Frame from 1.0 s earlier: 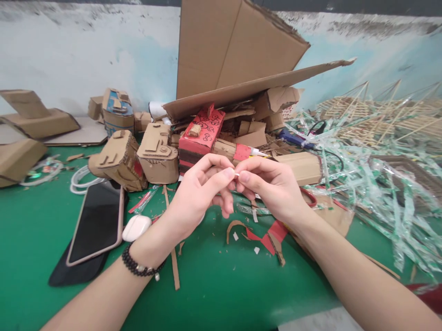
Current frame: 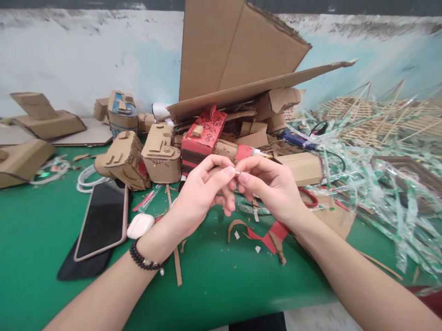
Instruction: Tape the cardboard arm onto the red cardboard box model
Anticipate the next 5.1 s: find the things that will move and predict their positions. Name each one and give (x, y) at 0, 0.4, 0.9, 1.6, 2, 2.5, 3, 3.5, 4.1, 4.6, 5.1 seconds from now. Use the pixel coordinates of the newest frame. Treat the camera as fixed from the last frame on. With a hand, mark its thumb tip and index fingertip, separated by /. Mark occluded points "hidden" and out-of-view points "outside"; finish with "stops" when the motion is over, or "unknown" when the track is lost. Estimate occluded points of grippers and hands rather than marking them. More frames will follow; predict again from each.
tiny cardboard arm piece: (237, 173) (234, 169) (232, 168) (238, 168) (226, 158) (221, 157) (238, 167) (244, 173) (246, 173) (242, 173) (240, 193)
left hand: (241, 167)/(232, 171) (240, 163)/(234, 175) (236, 161)/(225, 164) (241, 172)/(236, 169) (229, 164)/(225, 157) (219, 159)/(217, 158) (242, 165)/(238, 173) (250, 174)/(243, 180) (257, 182)/(248, 178) (254, 175)/(243, 181) (252, 192)/(240, 202)
right hand: (236, 175)/(235, 176) (234, 179)/(232, 173) (235, 172)/(235, 173) (235, 176)/(238, 174) (230, 182)/(222, 157) (229, 188)/(216, 160) (241, 176)/(239, 169) (244, 171)/(247, 174) (247, 169)/(251, 173) (248, 169)/(245, 175) (260, 172)/(255, 175)

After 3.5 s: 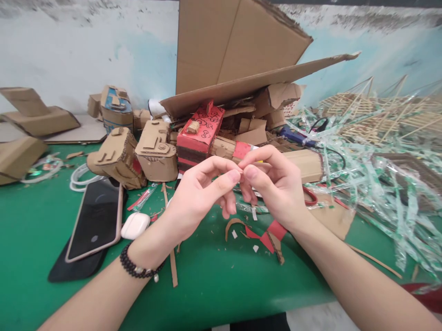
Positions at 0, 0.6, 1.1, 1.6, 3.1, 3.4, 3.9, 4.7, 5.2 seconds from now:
tiny cardboard arm piece: (241, 170) (243, 171) (239, 171) (236, 192) (246, 201) (246, 202) (246, 202) (240, 204) (237, 209)
left hand: (246, 172)/(240, 178) (254, 181)/(245, 176) (251, 173)/(239, 179) (247, 191)/(236, 201) (244, 203)/(240, 201) (243, 206)/(239, 202) (240, 212)/(238, 204) (239, 210)/(231, 207) (251, 225)/(231, 215)
right hand: (241, 169)/(243, 171) (244, 166)/(248, 171) (244, 166)/(242, 172) (257, 170)/(252, 172) (244, 207)/(247, 209) (243, 206)/(247, 207) (246, 201)/(257, 211) (246, 206)/(240, 212) (233, 232)/(239, 211)

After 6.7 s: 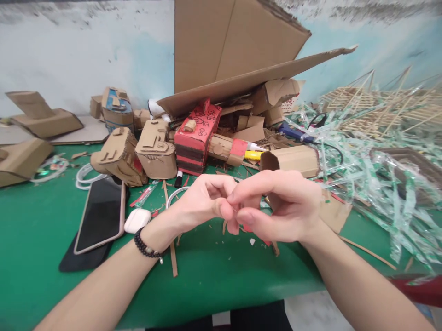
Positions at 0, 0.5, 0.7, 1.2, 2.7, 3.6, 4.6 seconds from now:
thin white tape roll: (178, 196) (178, 196) (178, 196) (178, 196) (202, 197) (214, 167) (218, 167)
tiny cardboard arm piece: hidden (232, 197) (240, 180) hidden hidden hidden hidden
left hand: (238, 213)/(229, 211) (239, 210)/(235, 210) (236, 196)/(233, 197) (208, 149)/(214, 181) (201, 209)/(197, 214) (231, 185)/(234, 166) (236, 185)/(239, 162)
right hand: (232, 210)/(231, 211) (232, 197)/(235, 202) (241, 174)/(247, 179) (236, 200)/(243, 206) (231, 213)/(222, 209) (235, 169)/(230, 160) (235, 166)/(229, 160)

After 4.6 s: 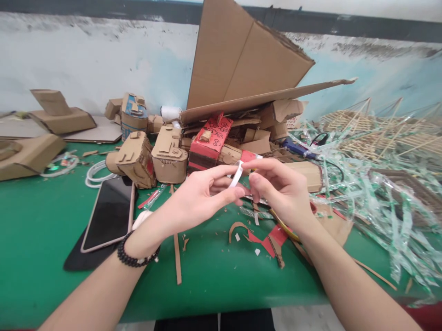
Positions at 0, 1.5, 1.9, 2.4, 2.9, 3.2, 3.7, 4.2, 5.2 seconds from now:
scissors with red and yellow handles: (275, 210) (275, 210) (276, 210) (303, 213) (239, 173) (244, 176) stops
thin white tape roll: (236, 176) (231, 184) (229, 184) (208, 176) (202, 158) (220, 162) (233, 164) (236, 166) hidden
left hand: (251, 194)/(251, 173) (246, 175)/(235, 178) (244, 174)/(234, 177) (219, 153)/(213, 165) (204, 154)/(204, 159) (220, 164)/(218, 168) (231, 170)/(229, 174) (237, 172)/(233, 176) (237, 168)/(232, 172)
right hand: (249, 176)/(243, 170) (296, 206)/(291, 205) (293, 215)/(283, 204) (311, 223)/(293, 206) (229, 184)/(248, 171) (234, 188)/(249, 176) (231, 192)/(244, 183) (237, 189)/(245, 185) (232, 190)/(242, 186)

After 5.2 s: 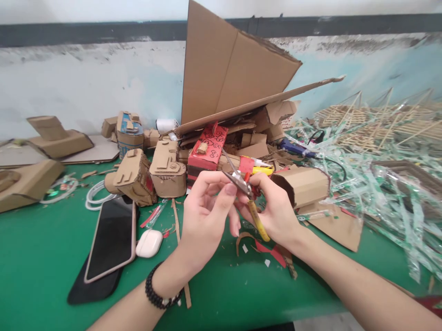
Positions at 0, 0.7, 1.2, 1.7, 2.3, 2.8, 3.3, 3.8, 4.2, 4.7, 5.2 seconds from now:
scissors with red and yellow handles: (247, 191) (247, 191) (247, 190) (255, 174) (252, 182) (252, 183) (255, 183) (256, 181) (304, 174) (278, 234) (261, 226)
thin white tape roll: hidden hidden hidden (211, 174) (215, 178) (213, 178) (213, 178) (210, 178) (205, 178) (227, 193) (237, 216)
left hand: (237, 183)/(233, 186) (239, 183)/(234, 188) (239, 182)/(231, 189) (220, 172)/(207, 172) (237, 180)/(210, 171) (234, 177)/(208, 172) (230, 178)/(208, 173) (221, 174)/(200, 170) (214, 168)/(191, 168) (188, 174)/(219, 173) unknown
right hand: (235, 201)/(245, 196) (234, 202)/(246, 198) (236, 200)/(250, 199) (252, 181)/(261, 174) (261, 180)/(265, 179) (261, 180)/(264, 179) (262, 179)/(263, 178) (262, 179)/(263, 177) (306, 174)/(310, 172) (291, 231)/(285, 226) (270, 225)/(265, 215)

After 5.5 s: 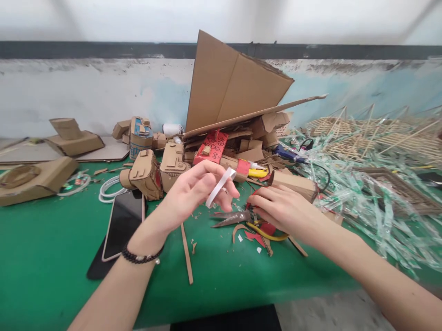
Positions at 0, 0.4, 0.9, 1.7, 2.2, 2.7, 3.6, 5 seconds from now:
scissors with red and yellow handles: (251, 218) (255, 234) stops
thin white tape roll: (220, 187) (186, 231) (200, 226) (212, 229) (210, 226) (199, 210) (193, 209) (183, 208)
left hand: (214, 173)/(227, 183) (194, 218)/(196, 220) (197, 227)/(204, 213) (224, 273)/(217, 220) (218, 269)/(215, 216) (203, 221)/(201, 218) (198, 215)/(196, 210) (225, 215)/(226, 215)
right hand: (255, 207)/(251, 205) (257, 215)/(251, 214) (251, 219)/(245, 219) (213, 265)/(204, 270) (218, 257)/(216, 267) (255, 212)/(254, 215) (242, 181)/(241, 183) (245, 184)/(243, 187)

